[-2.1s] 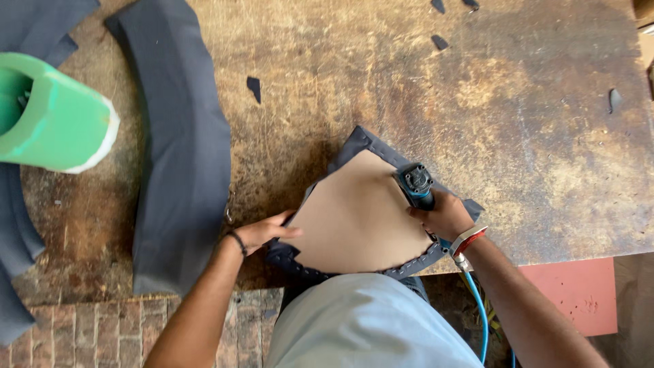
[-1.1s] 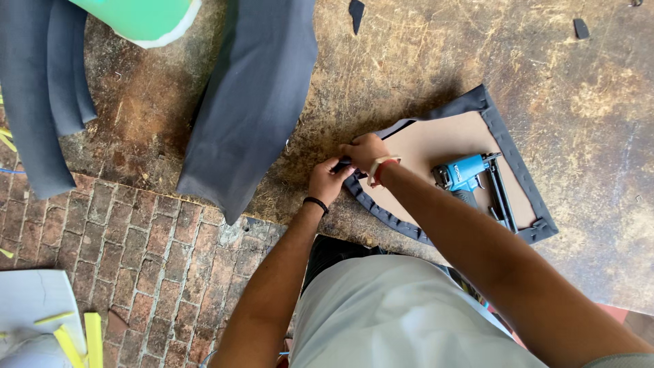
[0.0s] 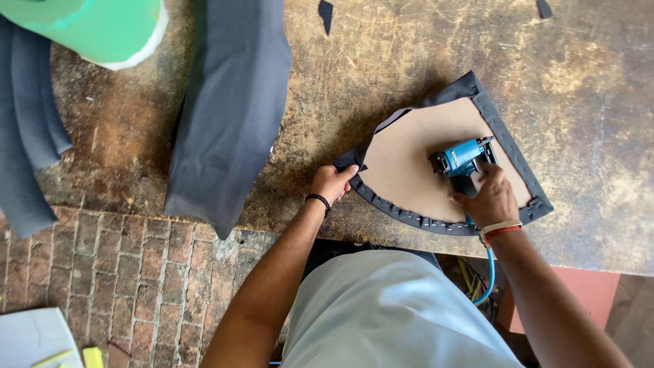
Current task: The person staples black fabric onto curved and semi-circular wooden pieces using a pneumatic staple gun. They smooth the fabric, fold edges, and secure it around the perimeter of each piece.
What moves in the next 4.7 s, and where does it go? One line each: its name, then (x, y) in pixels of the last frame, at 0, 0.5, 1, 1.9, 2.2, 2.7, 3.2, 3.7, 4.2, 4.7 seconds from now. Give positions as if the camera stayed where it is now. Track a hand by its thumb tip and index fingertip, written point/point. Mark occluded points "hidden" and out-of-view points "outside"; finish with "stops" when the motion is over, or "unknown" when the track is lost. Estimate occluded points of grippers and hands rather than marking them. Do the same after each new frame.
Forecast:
blue pneumatic staple gun: (470, 169) (400, 164) (390, 169) (504, 213) (512, 202) (524, 191) (524, 191) (524, 191) (511, 193) (490, 155)
quarter-circle wooden panel wrapped in black fabric: (441, 158) (466, 155) (470, 156) (451, 170) (442, 179) (442, 195) (461, 207) (461, 211) (450, 205) (463, 200)
left hand: (356, 167)/(349, 182) (377, 169)/(372, 176) (377, 174)/(374, 173) (408, 142)/(387, 135) (389, 145)/(379, 149) (379, 175)/(377, 167) (385, 153)/(416, 164) (424, 158)/(436, 152) (427, 169)/(425, 132) (442, 162)/(435, 121)
right hand: (453, 194)/(487, 166) (398, 179)/(407, 183) (392, 187)/(402, 191) (477, 234)/(502, 204) (477, 219)/(496, 193) (432, 183)/(432, 178) (421, 154)/(422, 175) (428, 177)/(435, 199) (478, 227)/(509, 199) (474, 174)/(478, 175)

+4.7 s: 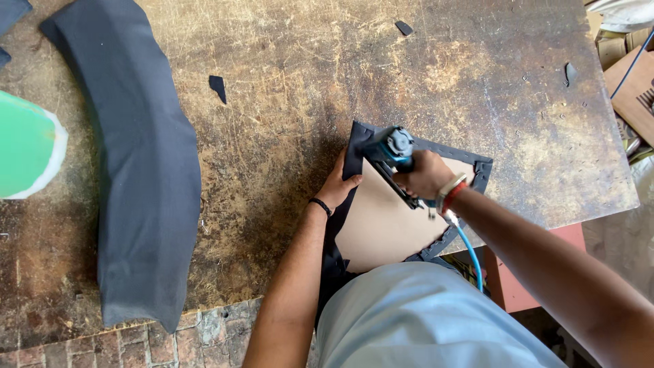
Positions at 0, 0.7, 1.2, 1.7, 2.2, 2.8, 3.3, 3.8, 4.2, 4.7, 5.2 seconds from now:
blue pneumatic staple gun: (394, 158) (382, 183) (446, 151) (468, 148) (473, 145) (473, 145) (473, 145) (473, 145) (466, 147) (348, 153) (307, 177)
quarter-circle wooden panel wrapped in black fabric: (399, 202) (402, 198) (397, 196) (322, 86) (375, 28) outside (296, 11) (287, 92) (345, 172) (351, 172) (354, 163)
left hand: (367, 174)/(350, 140) (368, 192)/(351, 140) (351, 215)/(348, 188) (301, 113)/(292, 54) (382, 24)/outside outside outside (250, 100)/(232, 55) (297, 207)/(278, 178) (317, 205)/(292, 180) (323, 199)/(294, 175)
right hand: (396, 177)/(401, 176) (386, 201)/(392, 194) (437, 176)/(447, 160) (445, 165)/(466, 137) (420, 11)/(381, 46) outside outside/(308, 1) (311, 98)/(303, 97) (453, 173)/(475, 143) (357, 175)/(367, 170) (327, 191)/(340, 189)

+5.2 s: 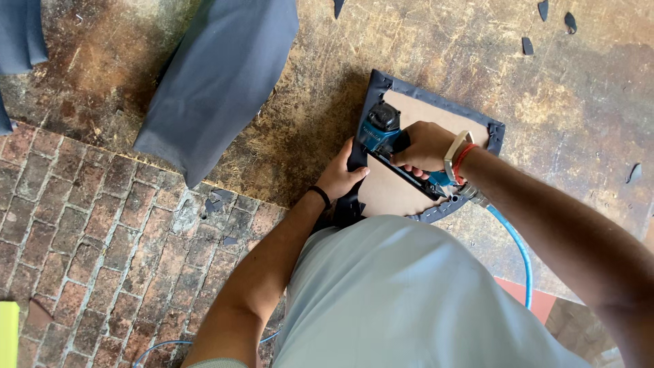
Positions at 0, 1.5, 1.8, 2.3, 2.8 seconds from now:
blue pneumatic staple gun: (389, 138) (434, 318) (423, 354) (440, 329) (445, 314)
quarter-circle wooden panel wrapped in black fabric: (417, 153) (434, 169) (423, 190) (422, 199) (422, 195)
left hand: (370, 169)/(355, 134) (381, 233)/(390, 225) (414, 273)/(415, 261) (432, 274)/(429, 263) (430, 268)/(442, 255)
right hand: (392, 161)/(405, 166) (407, 318)/(413, 328) (392, 344)/(392, 348) (414, 323)/(420, 319) (419, 312)/(421, 311)

